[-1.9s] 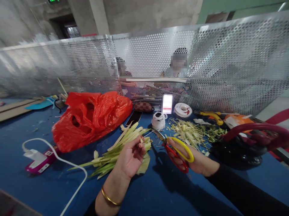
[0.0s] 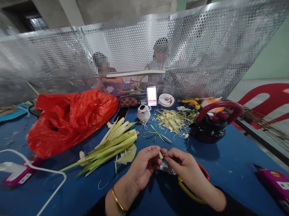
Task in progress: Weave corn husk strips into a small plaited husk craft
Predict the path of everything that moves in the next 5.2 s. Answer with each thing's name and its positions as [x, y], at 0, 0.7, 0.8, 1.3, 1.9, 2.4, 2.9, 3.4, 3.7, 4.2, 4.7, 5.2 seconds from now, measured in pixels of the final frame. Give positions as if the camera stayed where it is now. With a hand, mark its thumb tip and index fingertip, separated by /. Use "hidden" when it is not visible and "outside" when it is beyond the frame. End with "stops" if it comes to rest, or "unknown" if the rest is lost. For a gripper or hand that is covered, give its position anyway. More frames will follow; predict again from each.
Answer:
small folded husk piece: [161, 155] [160, 155] [160, 155] [164, 161] [168, 161] hidden hidden hidden hidden hidden hidden hidden
piece of white string: hidden [167, 151] [167, 151] [166, 157] [169, 156] [168, 154] [167, 153] [165, 152] [166, 152] [168, 155] [167, 155] [162, 148]
left hand: [162, 149]/[162, 152] [162, 148]/[161, 150] [162, 148]/[161, 150] [168, 152]/[167, 155] [173, 160]/[170, 165] [171, 160]/[171, 165] [171, 160]/[170, 165] [170, 158]/[169, 162] [170, 158]/[169, 162] [172, 161]/[171, 167] [170, 162]/[170, 166] [166, 155]/[166, 159]
right hand: [164, 157]/[165, 164] [172, 152]/[173, 157] [173, 150]/[174, 157] [173, 151]/[172, 159] [169, 152]/[169, 157] [177, 136]/[175, 140] [200, 122]/[197, 123] [185, 136]/[183, 137] [184, 145]/[184, 148] [179, 130]/[178, 132] [171, 124]/[164, 125] [178, 133]/[173, 134]

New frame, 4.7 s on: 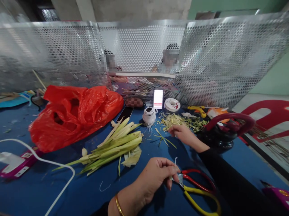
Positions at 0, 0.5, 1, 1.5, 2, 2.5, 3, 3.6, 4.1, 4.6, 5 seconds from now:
piece of white string: [176, 161] [170, 153] [171, 154] [174, 157] [174, 158] [173, 159] [174, 160] [179, 142] [184, 150] [181, 163] [190, 158]
left hand: [180, 168]/[179, 173] [176, 161]/[175, 165] [175, 160]/[174, 164] [177, 163]/[177, 170] [174, 160]/[177, 166] [175, 159]/[177, 167] [171, 158]/[175, 163] [150, 138]/[152, 139] [144, 134]/[145, 131] [181, 176]/[187, 178] [181, 172]/[181, 176]
right hand: [177, 129]/[170, 129] [183, 139]/[179, 139] [173, 159]/[172, 159] [173, 159]/[173, 162] [175, 158]/[175, 162] [174, 158]/[175, 161] [175, 158]/[176, 162] [212, 138]/[214, 143] [212, 139]/[215, 140] [200, 151]/[201, 153] [207, 143]/[212, 148]

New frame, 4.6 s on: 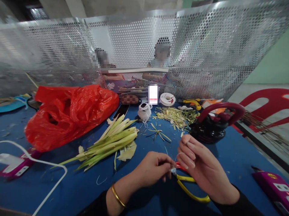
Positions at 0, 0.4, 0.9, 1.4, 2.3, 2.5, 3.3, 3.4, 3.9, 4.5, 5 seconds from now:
small folded husk piece: hidden hidden hidden hidden [168, 158] [169, 163] [159, 164] [159, 163] [159, 161] [165, 156] [167, 155]
piece of white string: [172, 154] [181, 149] [178, 154] [180, 147] [190, 146] stops
left hand: [172, 166]/[179, 168] [172, 163]/[172, 166] [178, 171]/[181, 175] [175, 165]/[174, 171] [173, 161]/[173, 168] [172, 160]/[172, 167] [168, 153]/[169, 159] [167, 152]/[168, 158] [166, 150]/[167, 155] [168, 152]/[168, 148] [169, 153]/[168, 158]
right hand: [187, 141]/[188, 144] [195, 134]/[199, 138] [189, 138]/[190, 140] [201, 130]/[204, 133] [170, 156]/[161, 156] [171, 155]/[166, 161] [181, 142]/[175, 132] [174, 146]/[167, 142] [165, 152]/[161, 147] [165, 156]/[164, 161] [168, 152]/[167, 158]

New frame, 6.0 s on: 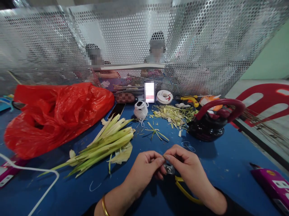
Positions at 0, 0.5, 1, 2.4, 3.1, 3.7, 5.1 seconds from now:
small folded husk piece: [163, 157] [164, 156] [164, 158] [185, 134] [177, 139] [172, 149] [167, 152]
cross of plaited husk strips: [155, 130] [155, 130] [155, 130] [155, 130] [165, 146] [167, 150] [169, 155]
left hand: [168, 157]/[165, 165] [168, 156]/[164, 162] [167, 155]/[166, 165] [152, 139]/[152, 137] [160, 147]/[158, 150] [169, 156]/[168, 151] [174, 157]/[177, 156]
right hand: [165, 154]/[165, 162] [164, 155]/[164, 159] [166, 154]/[166, 161] [188, 133]/[187, 138] [181, 137]/[177, 144] [171, 147]/[172, 153] [171, 151]/[171, 157]

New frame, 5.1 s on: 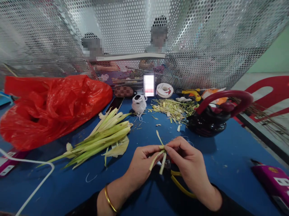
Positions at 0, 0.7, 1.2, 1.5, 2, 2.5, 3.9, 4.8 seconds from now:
small folded husk piece: [163, 147] [171, 143] [167, 149] [170, 150] [168, 151] [173, 146] [170, 143] [160, 163]
cross of plaited husk strips: [163, 150] [162, 147] [162, 153] [161, 156] [159, 158] [162, 154] [157, 148] [154, 145]
left hand: [169, 152]/[172, 151] [164, 149]/[165, 147] [167, 154]/[167, 155] [166, 158]/[163, 163] [162, 159]/[161, 164] [163, 148]/[168, 155] [160, 145]/[161, 145] [156, 141]/[157, 142]
right hand: [166, 146]/[166, 152] [174, 141]/[173, 148] [169, 145]/[170, 152] [171, 147]/[174, 155] [170, 148]/[174, 155] [174, 143]/[178, 154] [173, 141]/[175, 148] [166, 160]/[164, 165]

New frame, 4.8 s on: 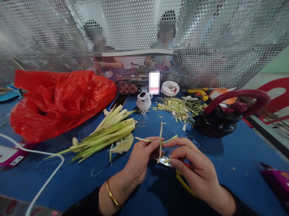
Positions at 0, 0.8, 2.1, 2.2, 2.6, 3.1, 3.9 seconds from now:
small folded husk piece: [167, 161] [167, 147] [168, 148] [168, 148] [168, 148] [169, 150] [170, 151]
cross of plaited husk strips: [161, 143] [168, 148] [166, 146] [167, 147] [169, 146] [170, 148] [171, 150]
left hand: [163, 139]/[163, 140] [171, 151]/[170, 148] [169, 148]/[166, 149] [169, 148]/[167, 149] [173, 151]/[169, 149] [173, 152]/[171, 153] [174, 154]/[173, 156]
right hand: [173, 158]/[172, 163] [172, 147]/[172, 153] [172, 153]/[167, 153] [171, 152]/[169, 153] [171, 147]/[174, 154] stops

